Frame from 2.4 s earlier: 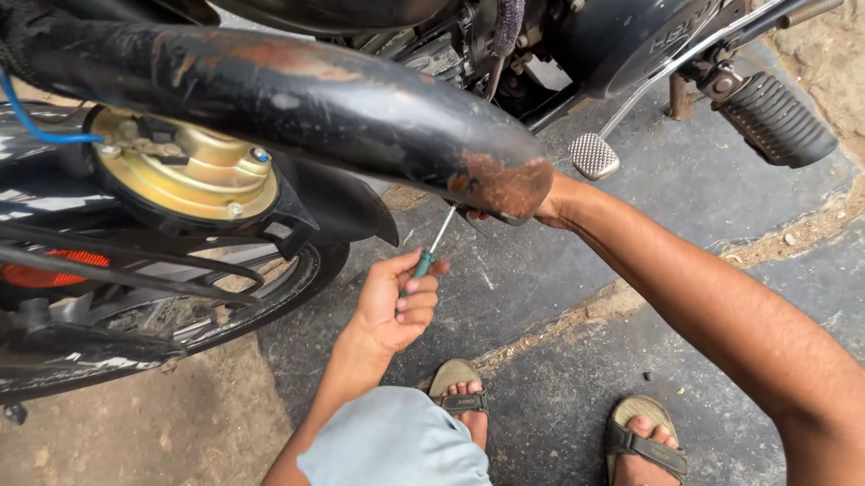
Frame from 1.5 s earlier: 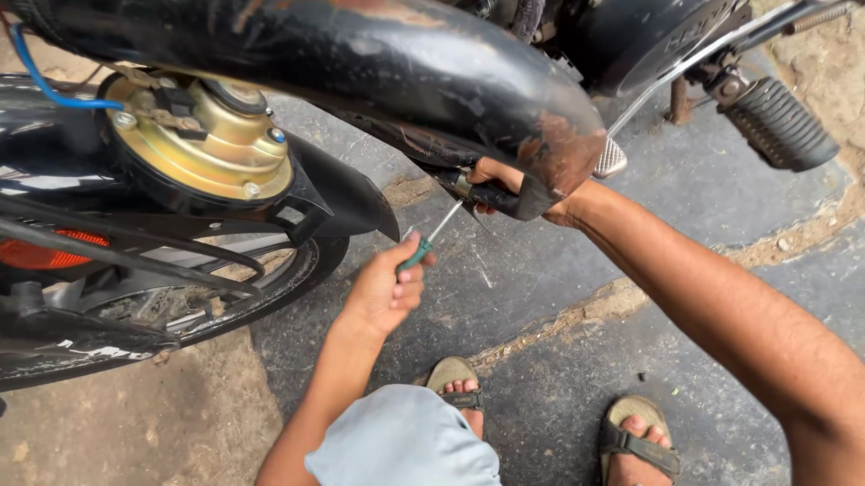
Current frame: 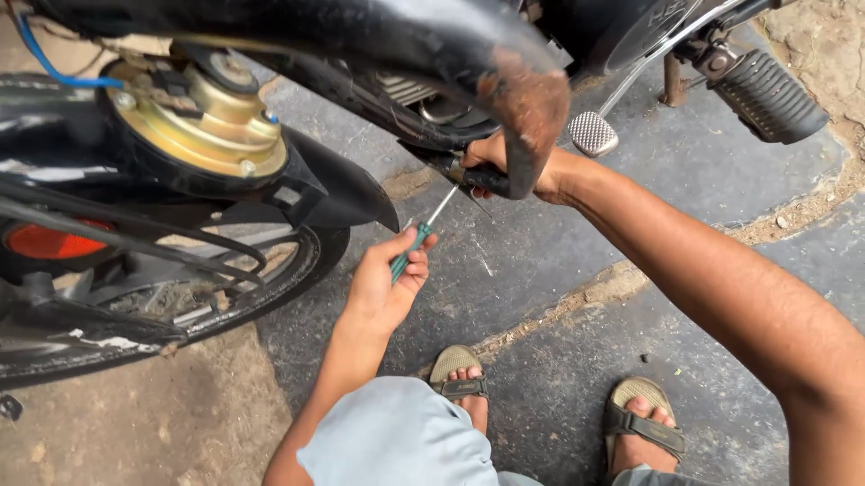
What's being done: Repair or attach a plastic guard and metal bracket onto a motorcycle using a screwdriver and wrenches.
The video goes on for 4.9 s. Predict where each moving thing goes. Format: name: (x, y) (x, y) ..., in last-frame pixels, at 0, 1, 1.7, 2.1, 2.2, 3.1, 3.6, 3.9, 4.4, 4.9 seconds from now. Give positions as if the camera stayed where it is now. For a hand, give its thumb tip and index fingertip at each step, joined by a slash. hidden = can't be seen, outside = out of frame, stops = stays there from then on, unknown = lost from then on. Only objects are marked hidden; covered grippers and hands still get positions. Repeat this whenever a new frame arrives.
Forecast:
green-handled screwdriver: (420, 235) (443, 224) (449, 236) (440, 226) (437, 223) (439, 214) (394, 262) (399, 233) (417, 239) (409, 281)
left hand: (408, 231)/(419, 230) (448, 229)/(447, 236) (445, 217)/(462, 240) (447, 218)/(439, 214) (434, 223)/(442, 208) (436, 240)/(433, 208) (403, 265)/(394, 243) (403, 250)/(399, 234) (416, 247)/(415, 224) (415, 289)/(406, 261)
right hand: (463, 157)/(463, 180) (471, 155)/(471, 177) (477, 147)/(477, 169) (479, 149)/(478, 170) (480, 147)/(479, 168) (467, 155)/(462, 170) (467, 211)/(469, 187) (467, 205)/(480, 189) (469, 205)/(478, 186) (456, 198)/(468, 173)

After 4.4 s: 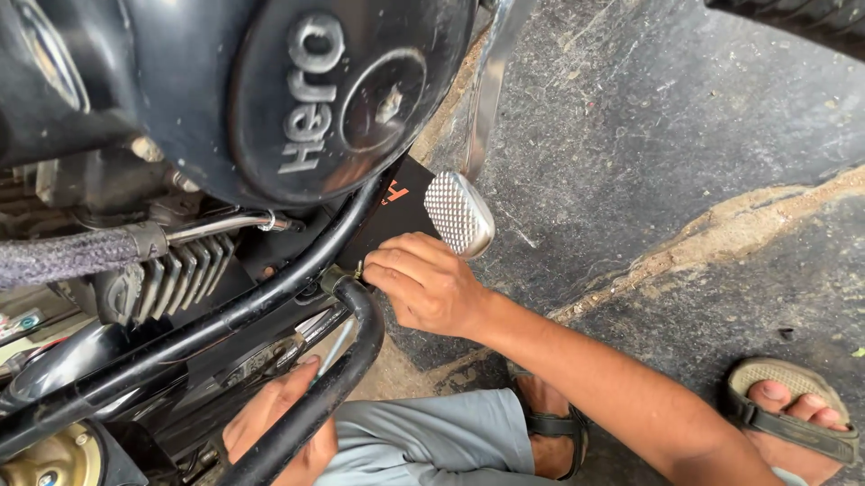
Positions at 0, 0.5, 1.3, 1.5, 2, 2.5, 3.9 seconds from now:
green-handled screwdriver: (319, 370) (320, 423) outside outside outside outside outside
left hand: (322, 377)/(310, 355) (328, 429)/(312, 401) outside outside outside outside outside
right hand: (384, 280)/(373, 268) (359, 286)/(351, 263) (391, 216)/(395, 189) (378, 233)/(393, 207) (381, 231)/(400, 222) (366, 257)/(384, 220) outside

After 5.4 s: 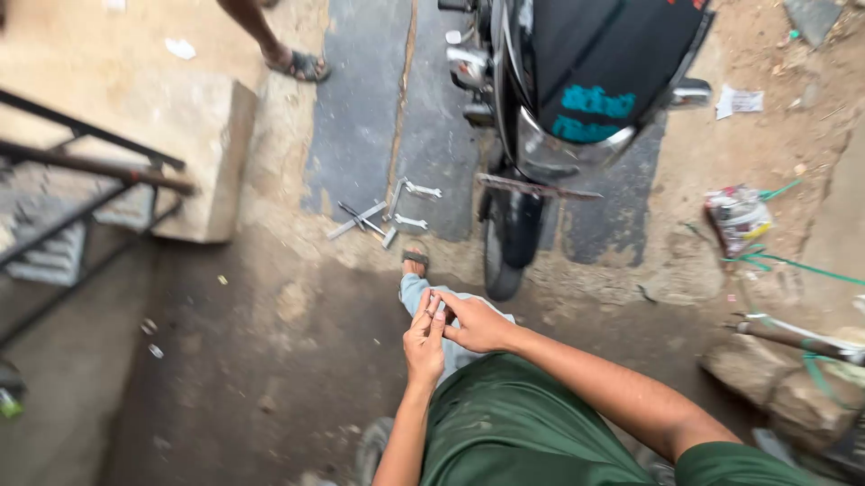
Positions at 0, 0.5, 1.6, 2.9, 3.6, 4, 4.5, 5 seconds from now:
green-handled screwdriver: hidden (428, 222) (468, 138) (479, 118) (478, 117) (476, 113) (476, 114) (468, 116)
left hand: (436, 313)/(435, 297) (316, 212)/(311, 208) (471, 109)/(476, 97) (478, 106)/(484, 99) (478, 105)/(478, 102) (477, 101)/(480, 99) stops
right hand: (439, 330)/(430, 298) (415, 228)/(432, 238) (462, 142)/(469, 142) (476, 121)/(483, 120) (474, 123)/(481, 119) (472, 117)/(478, 117) (475, 114)/(472, 117) (465, 119)/(466, 125)

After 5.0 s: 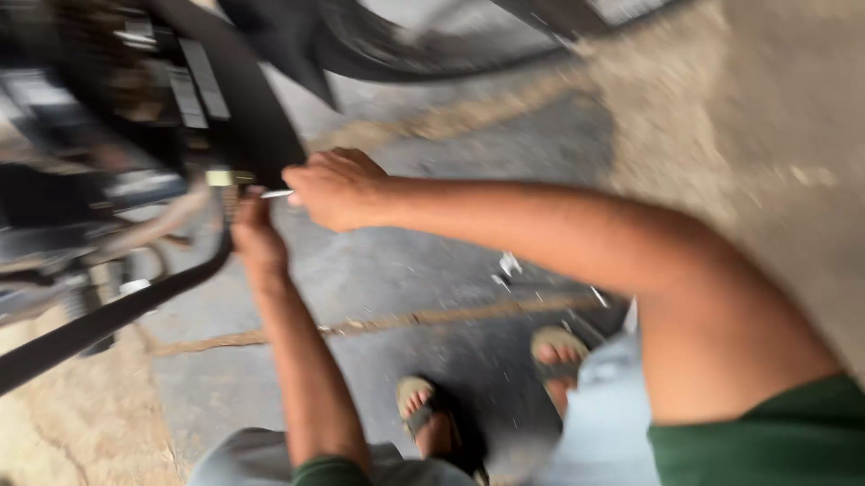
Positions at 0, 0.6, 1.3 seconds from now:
green-handled screwdriver: (289, 193) (652, 353) (646, 338)
silver open-end wrench: (510, 263) (510, 263) (580, 230)
left hand: (252, 191)/(253, 181) (504, 264)/(486, 263) (536, 235)/(535, 220)
right hand: (300, 197)/(317, 190) (630, 356)/(645, 364) (620, 346)/(665, 330)

